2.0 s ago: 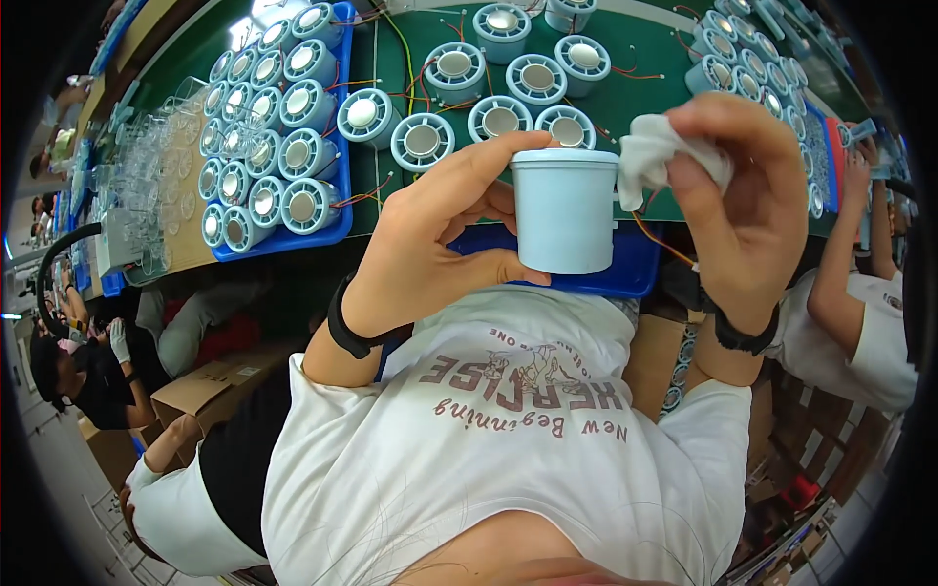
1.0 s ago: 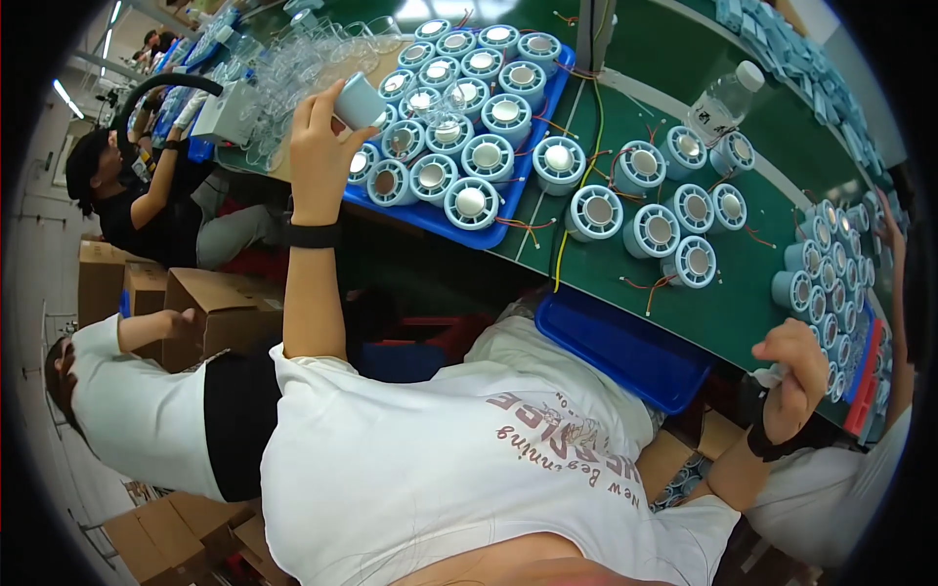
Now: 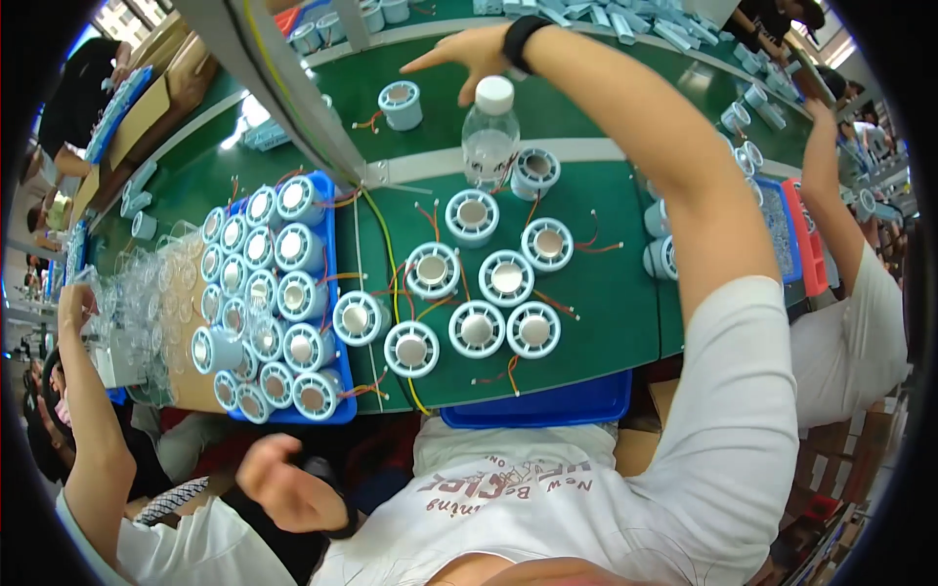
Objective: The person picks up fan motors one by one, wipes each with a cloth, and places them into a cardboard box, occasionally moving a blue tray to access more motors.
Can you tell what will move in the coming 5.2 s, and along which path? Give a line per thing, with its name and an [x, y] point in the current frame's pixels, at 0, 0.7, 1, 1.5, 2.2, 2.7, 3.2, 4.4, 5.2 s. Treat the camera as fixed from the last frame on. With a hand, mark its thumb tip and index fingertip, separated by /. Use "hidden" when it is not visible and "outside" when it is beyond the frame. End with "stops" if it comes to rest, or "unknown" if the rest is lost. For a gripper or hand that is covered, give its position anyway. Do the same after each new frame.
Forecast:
white wiping cloth: [732, 224] [736, 281] [736, 315] [730, 381] [726, 371] hidden hidden [672, 417] [681, 387]
light blue fan motor: [400, 104] [644, 108] [676, 369] [660, 395] [663, 380] [675, 292] stops
light blue fan motor: [533, 330] [533, 330] [533, 330] [533, 330] [533, 330] [531, 326] [544, 363] [618, 403] [644, 408]
clear plastic cover: hidden hidden hidden hidden hidden hidden hidden [614, 408] [637, 410]
left hand: [289, 471]/[288, 461] [513, 425]/[531, 403] [634, 383]/[637, 314] [625, 437]/[623, 346] [625, 442]/[616, 351] [530, 348]/[525, 297] [545, 371]/[536, 319] [585, 424]/[601, 346] [637, 459]/[659, 362]
right hand: [462, 97]/[402, 74] [653, 111]/[635, 31] [686, 364]/[666, 279] [693, 437]/[676, 319] [682, 415]/[671, 339] [663, 299]/[692, 268] [610, 366]/[600, 322] [608, 448]/[688, 330] [669, 394]/[689, 377]

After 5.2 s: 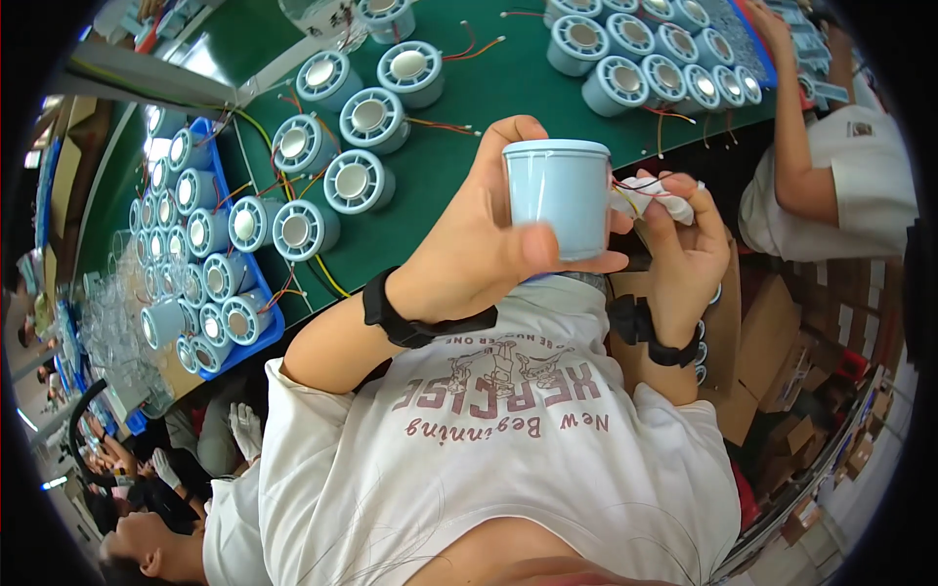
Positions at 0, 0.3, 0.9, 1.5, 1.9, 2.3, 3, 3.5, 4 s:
white wiping cloth: [654, 198] [679, 228] [656, 234] [669, 235] [729, 263] [677, 213] [630, 141] [623, 99] [644, 130]
light blue fan motor: [557, 198] [659, 196] [659, 208] [663, 191] [670, 203] [645, 209] [507, 193] [507, 161] [562, 186]
clear plastic cover: [558, 209] [642, 199] [647, 212] [654, 213] [658, 214] [606, 215] [444, 229] [483, 183] [498, 161]
left hand: [579, 289]/[577, 138] [669, 196]/[661, 170] [688, 196]/[684, 210] [696, 205]/[678, 221] [700, 221]/[685, 223] [631, 247]/[637, 156] [493, 259]/[419, 169] [503, 215]/[455, 120] [518, 226]/[452, 125]
right hand: [640, 210]/[660, 183] [670, 239]/[691, 219] [665, 221]/[657, 199] [673, 215]/[655, 200] [753, 253]/[743, 229] [630, 264]/[650, 170] [595, 261]/[533, 92] [606, 190]/[514, 85] [656, 221]/[559, 102]

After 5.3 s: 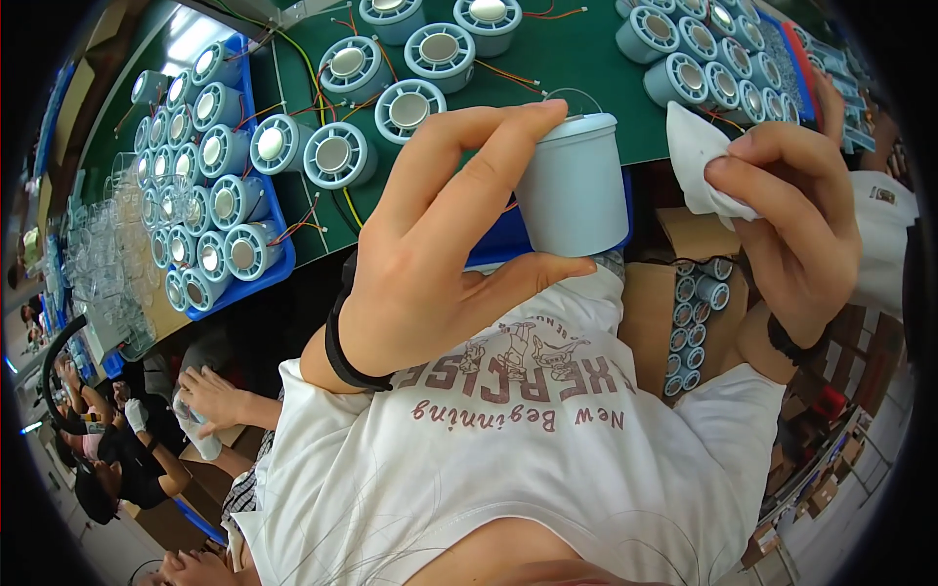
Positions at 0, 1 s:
white wiping cloth: [703, 164] [607, 158]
light blue fan motor: [572, 186] [517, 179]
left hand: [558, 266]/[546, 106] [520, 252]/[505, 133]
right hand: [717, 220]/[710, 166] [616, 190]/[577, 107]

